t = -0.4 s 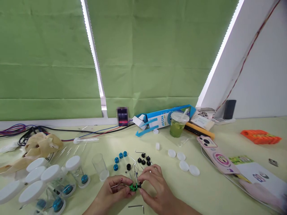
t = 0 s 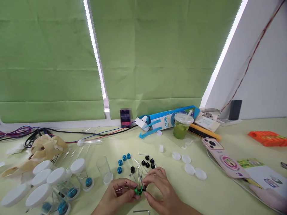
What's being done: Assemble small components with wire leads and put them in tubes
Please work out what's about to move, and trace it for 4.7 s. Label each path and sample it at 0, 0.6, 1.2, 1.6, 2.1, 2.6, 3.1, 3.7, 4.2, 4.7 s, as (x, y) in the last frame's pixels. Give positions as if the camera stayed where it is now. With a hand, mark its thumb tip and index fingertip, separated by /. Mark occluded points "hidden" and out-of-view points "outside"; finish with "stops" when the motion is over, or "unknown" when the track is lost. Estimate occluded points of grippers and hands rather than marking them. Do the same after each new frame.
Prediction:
small black knob: (144, 189) (144, 193) stops
left hand: (136, 191)/(137, 189) (135, 198)/(137, 192) (135, 197)/(137, 191) (134, 197)/(136, 190) (134, 195)/(137, 190) (134, 195)/(135, 193) (135, 200)/(135, 194) (134, 197)/(134, 193) (133, 193)/(135, 194) (129, 185)/(137, 188)
right hand: (149, 193)/(145, 186) (146, 199)/(143, 190) (147, 198)/(141, 193) stops

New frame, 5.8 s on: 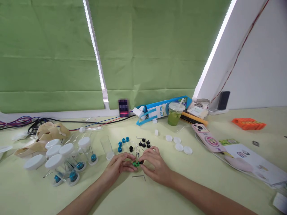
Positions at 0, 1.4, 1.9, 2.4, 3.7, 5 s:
left hand: (128, 154)/(135, 159) (128, 155)/(136, 160) (133, 162)/(136, 161) (135, 164)/(137, 161) stops

